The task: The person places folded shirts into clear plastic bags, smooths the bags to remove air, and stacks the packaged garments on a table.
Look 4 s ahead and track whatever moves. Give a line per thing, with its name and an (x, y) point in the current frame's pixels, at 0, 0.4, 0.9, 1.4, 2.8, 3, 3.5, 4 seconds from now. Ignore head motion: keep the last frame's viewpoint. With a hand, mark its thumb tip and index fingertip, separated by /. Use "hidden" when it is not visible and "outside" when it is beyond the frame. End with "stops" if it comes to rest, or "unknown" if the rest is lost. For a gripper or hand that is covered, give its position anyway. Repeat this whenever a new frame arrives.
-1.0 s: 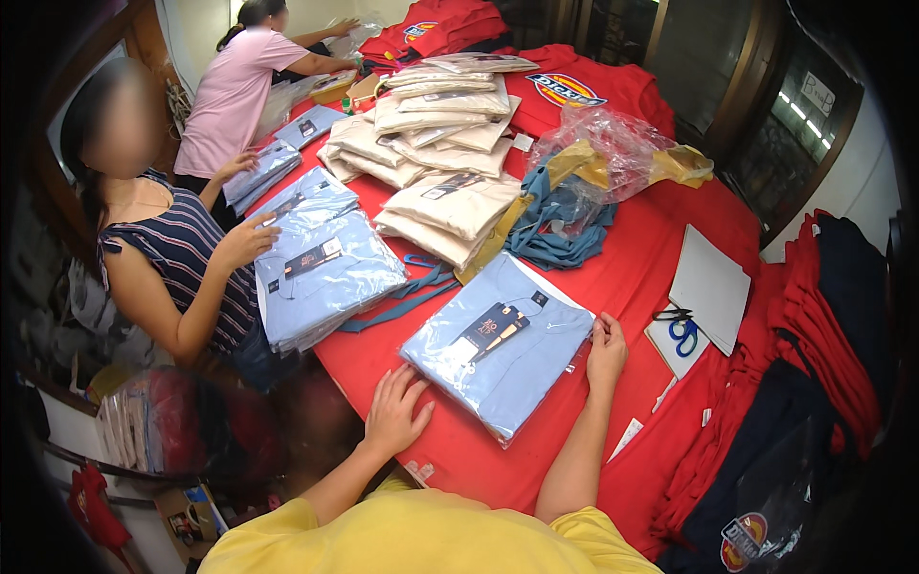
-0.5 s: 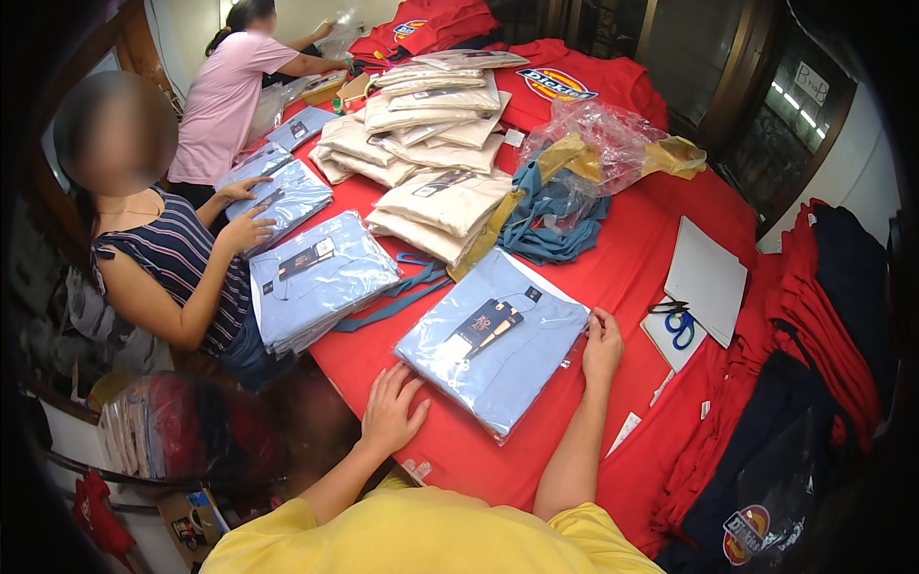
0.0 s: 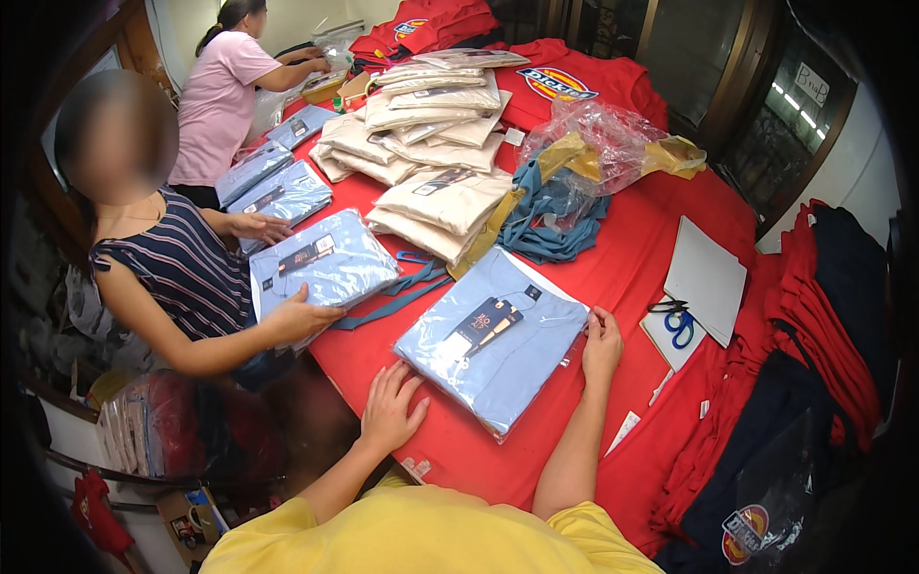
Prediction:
right hand: (594, 316)/(594, 311) (594, 315)/(594, 311) (593, 315)/(594, 310) (593, 315)/(593, 311) (589, 318)/(589, 314) (589, 317)/(590, 312) (587, 322)/(592, 313) (582, 382)/(602, 362)

